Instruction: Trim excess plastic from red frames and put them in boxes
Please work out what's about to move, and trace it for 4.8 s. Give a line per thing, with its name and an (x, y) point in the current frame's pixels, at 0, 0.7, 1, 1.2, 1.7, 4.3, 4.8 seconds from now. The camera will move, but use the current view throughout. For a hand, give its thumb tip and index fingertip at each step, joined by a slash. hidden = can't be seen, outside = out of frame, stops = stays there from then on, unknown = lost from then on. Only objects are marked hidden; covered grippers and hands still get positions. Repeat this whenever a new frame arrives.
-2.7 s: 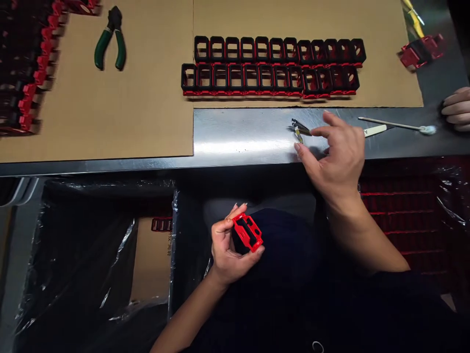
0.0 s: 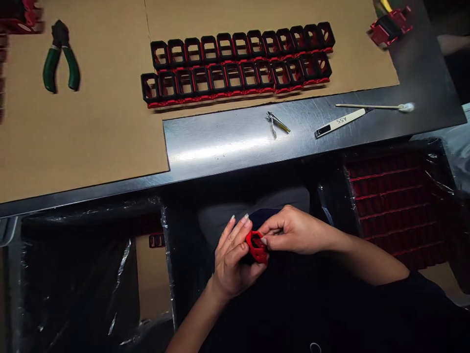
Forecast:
red and black plastic frame: (257, 247) (247, 241) (243, 236) (243, 235) (244, 232) hidden hidden
red and black plastic frame: (381, 33) (381, 33) (381, 33) (381, 33) (381, 33) (381, 33) (376, 25)
left hand: (264, 249)/(253, 243) (264, 258)/(230, 226) (259, 255)/(230, 218) (258, 252)/(231, 217) (258, 249)/(233, 214) unknown
right hand: (263, 243)/(255, 247) (258, 233)/(252, 247) (252, 241)/(248, 244) (251, 240)/(249, 243) (250, 238)/(250, 238) (424, 22)/(422, 23) (362, 40)/(384, 21)

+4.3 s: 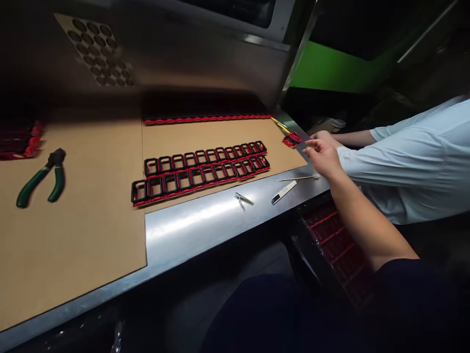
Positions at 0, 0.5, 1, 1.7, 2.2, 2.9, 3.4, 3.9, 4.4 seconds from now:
red and black plastic frame: (295, 138) (292, 136) (267, 208) (245, 307) (239, 311) (239, 306) (243, 309) stops
red and black plastic frame: (289, 142) (286, 139) (251, 201) (225, 337) (217, 342) (223, 341) (226, 340) (227, 342) (231, 340)
right hand: (303, 145)/(303, 144) (282, 145)/(289, 137) (256, 215)/(252, 198) (238, 290)/(242, 301) (239, 288)/(238, 302) (243, 317)/(232, 294) (250, 317)/(235, 297) (256, 302)/(240, 287) (249, 298)/(241, 300)

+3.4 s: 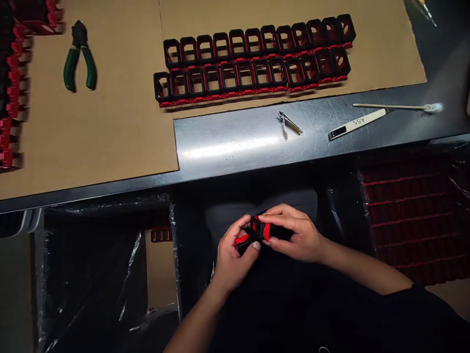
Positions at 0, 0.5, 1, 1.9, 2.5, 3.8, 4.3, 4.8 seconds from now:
metal nail clipper: (288, 124) (288, 124) (288, 124) (288, 124) (288, 124) (288, 124) (288, 124) (297, 186)
red and black plastic frame: (261, 229) (257, 230) (260, 231) (269, 239) (265, 236) (255, 229) (252, 229) (255, 236)
red and black plastic frame: (242, 241) (243, 243) (246, 243) (251, 253) (253, 249) (244, 240) (239, 241) (239, 247)
left hand: (256, 240)/(250, 216) (265, 246)/(248, 213) (262, 243)/(251, 213) (276, 261)/(241, 226) (277, 257)/(245, 226) (266, 247)/(252, 210) (258, 240)/(243, 210) (265, 256)/(248, 215)
right hand: (267, 237)/(256, 219) (274, 228)/(262, 213) (269, 224)/(261, 222) (276, 228)/(270, 237) (272, 229)/(258, 229) (262, 218)/(260, 225) (276, 137)/(286, 121) (300, 192)/(292, 180)

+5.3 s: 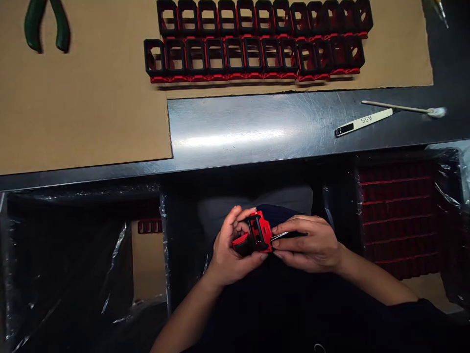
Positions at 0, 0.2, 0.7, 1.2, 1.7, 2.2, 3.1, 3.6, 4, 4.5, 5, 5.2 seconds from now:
metal nail clipper: (281, 236) (280, 238) (277, 236) (276, 237) (273, 243) (262, 235) (286, 124) stops
red and black plastic frame: (261, 232) (260, 234) (257, 232) (256, 232) (254, 236) (236, 234) (235, 241) (250, 249) (251, 249) (252, 251) stops
red and black plastic frame: (241, 242) (240, 244) (237, 242) (237, 244) (234, 248) (223, 246) (223, 256) (236, 260) (236, 261) (237, 262) stops
left hand: (265, 252)/(239, 206) (264, 253)/(237, 207) (261, 253)/(237, 208) (260, 251)/(246, 215) (262, 256)/(246, 219) (247, 257)/(230, 214) (251, 257)/(216, 229) (257, 253)/(236, 241) (258, 252)/(239, 239) (260, 256)/(240, 241) stops
right hand: (275, 249)/(274, 246) (275, 251)/(273, 249) (271, 251)/(270, 247) (271, 253)/(270, 250) (271, 253)/(268, 255) (271, 244)/(267, 243) (259, 223)/(249, 217) (253, 243)/(248, 243) (258, 245)/(249, 246) (259, 248)/(250, 246) stops

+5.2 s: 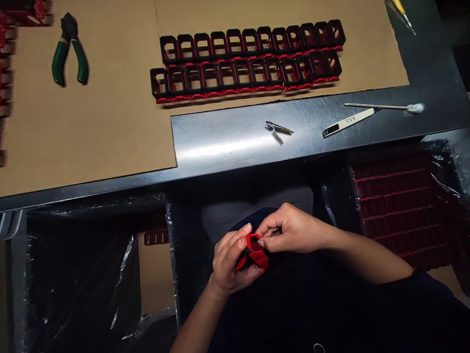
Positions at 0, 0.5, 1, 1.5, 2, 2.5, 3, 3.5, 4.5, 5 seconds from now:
red and black plastic frame: (256, 251) (256, 250) (248, 235) (253, 233) (253, 231) (257, 227) (406, 214) (409, 284) (417, 281) (412, 278)
red and black plastic frame: (242, 262) (241, 259) (239, 243) (244, 243) (245, 242) (244, 238) (248, 205) (252, 194) (256, 196) (255, 198)
left hand: (264, 255)/(245, 239) (267, 259)/(242, 237) (264, 254)/(240, 222) (267, 250)/(242, 221) (266, 245)/(244, 215) (268, 246)/(245, 209) (260, 205)/(253, 190) (264, 192)/(259, 177) (269, 193)/(263, 184) (269, 195)/(264, 189)
right hand: (261, 245)/(254, 247) (266, 244)/(253, 248) (258, 241)/(258, 242) (262, 235)/(256, 237) (260, 232)/(257, 233) (263, 229)/(261, 228) (396, 214)/(392, 208) (408, 282)/(413, 281) (410, 276)/(413, 276) (407, 269)/(409, 269)

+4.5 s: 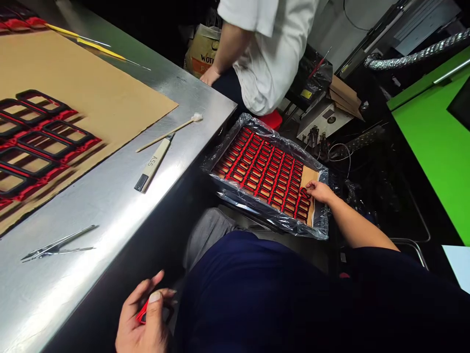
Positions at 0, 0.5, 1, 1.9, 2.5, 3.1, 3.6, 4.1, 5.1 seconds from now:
red and black plastic frame: (307, 190) (305, 191) hidden hidden hidden hidden (307, 196) (251, 217) (197, 288)
red and black plastic frame: (147, 311) (149, 311) (178, 295) (163, 346) outside (147, 341) (169, 270) (205, 281) (186, 322)
left hand: (159, 287)/(150, 281) (164, 286)/(159, 281) (155, 294)/(166, 283) outside/(129, 343) (194, 352)/(129, 352) (173, 338)/(127, 327) (166, 274)/(161, 251) (219, 271)/(208, 261) (213, 297)/(173, 286)

